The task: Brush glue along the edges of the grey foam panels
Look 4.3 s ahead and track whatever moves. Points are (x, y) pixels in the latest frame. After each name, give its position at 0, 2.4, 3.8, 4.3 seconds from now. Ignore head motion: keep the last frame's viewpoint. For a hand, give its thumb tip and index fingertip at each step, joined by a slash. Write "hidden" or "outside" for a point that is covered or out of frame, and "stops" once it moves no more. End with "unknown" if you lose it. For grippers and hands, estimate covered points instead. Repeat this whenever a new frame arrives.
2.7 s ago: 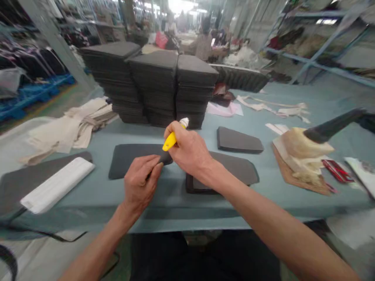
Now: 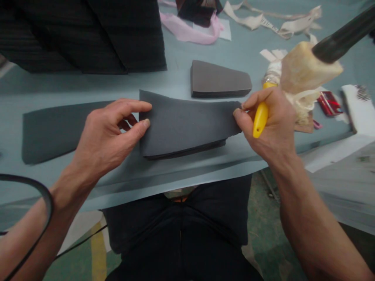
yellow-handled glue brush: (264, 109) (261, 112) (247, 108) (245, 109)
left hand: (151, 121)/(154, 109) (141, 123)/(140, 103) (155, 155)/(153, 121) (154, 153)/(153, 119)
right hand: (235, 114)/(244, 110) (233, 111)/(242, 110) (223, 109)/(232, 103) (227, 104)/(231, 101)

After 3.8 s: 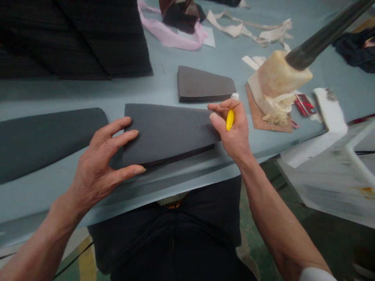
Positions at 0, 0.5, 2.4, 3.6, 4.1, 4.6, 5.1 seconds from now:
right hand: (209, 115)/(218, 109) (213, 111)/(218, 107) (218, 109)/(215, 109) (221, 108)/(214, 109) (221, 105)/(210, 108) (224, 104)/(210, 108) (226, 105)/(212, 109)

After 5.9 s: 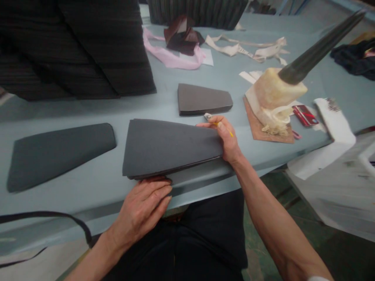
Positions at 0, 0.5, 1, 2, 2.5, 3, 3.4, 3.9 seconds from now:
yellow-handled glue brush: (219, 124) (254, 116) (254, 124) (246, 129) (243, 133) (242, 137) (235, 137) (227, 138)
left hand: (166, 195)/(171, 189) (160, 204)/(167, 201) (157, 189)/(164, 185) (196, 157)/(200, 151) (198, 157)/(200, 149) (199, 157)/(200, 148) (210, 166)/(205, 154) (135, 152)/(120, 138)
right hand: (217, 122)/(210, 124) (245, 112)/(238, 117) (230, 122)/(233, 122) (221, 131)/(226, 126) (219, 135)/(224, 131) (221, 135)/(224, 132) (206, 139)/(220, 134) (204, 141)/(216, 138)

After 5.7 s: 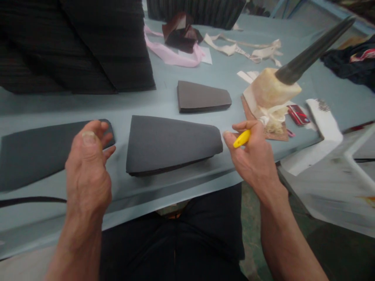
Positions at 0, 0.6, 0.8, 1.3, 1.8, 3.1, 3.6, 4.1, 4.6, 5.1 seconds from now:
yellow-handled glue brush: (246, 136) (276, 129) (274, 110) (246, 77) (217, 63) (204, 56) (206, 55) (202, 53) (197, 52) (197, 58)
left hand: (92, 135)/(101, 121) (37, 74)/(53, 104) (63, 43)/(76, 82) (166, 79)/(166, 87) (172, 96)/(185, 96) stops
right hand: (225, 133)/(236, 129) (272, 112)/(258, 122) (296, 88)/(260, 103) (257, 56)/(237, 79) (215, 46)/(213, 65) (197, 45)/(197, 66) (195, 45)/(199, 64) (190, 44)/(195, 64) (187, 42)/(191, 63) (185, 51)/(193, 67)

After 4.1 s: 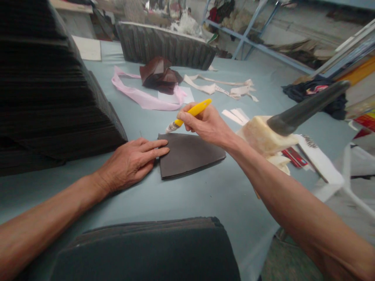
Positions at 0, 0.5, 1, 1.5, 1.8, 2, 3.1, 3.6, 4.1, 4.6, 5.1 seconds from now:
yellow-handled glue brush: (189, 116) (182, 117) (183, 120) (194, 119) (187, 118) (201, 120) (215, 124) (223, 124) (232, 126) (243, 127) (247, 122)
right hand: (171, 112)/(180, 124) (166, 111)/(175, 124) (166, 117)/(178, 127) (174, 118)/(185, 126) (172, 115)/(181, 125) (184, 119)/(193, 127) (200, 121)/(205, 129) (207, 121)/(212, 129) (218, 124)/(221, 132) (226, 125)/(228, 133) (229, 120)/(232, 129)

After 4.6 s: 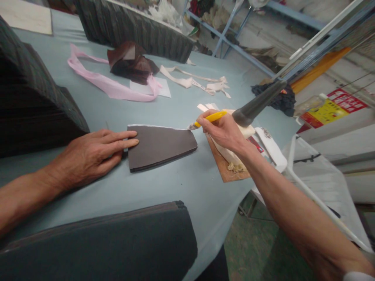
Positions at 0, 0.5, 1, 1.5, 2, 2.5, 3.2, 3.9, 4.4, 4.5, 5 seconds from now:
yellow-handled glue brush: (208, 119) (210, 115) (197, 118) (200, 117) (152, 156) (160, 157) (172, 154) (187, 152) (198, 146) (189, 150) (201, 142)
right hand: (192, 117)/(197, 125) (194, 112)/(200, 122) (182, 113)/(189, 123) (184, 114)/(191, 124) (117, 165)/(142, 167) (129, 166)/(149, 167) (148, 161)/(165, 162) (166, 157)/(177, 157) (182, 148)/(187, 151) (174, 151)/(180, 154) (187, 142)/(193, 147)

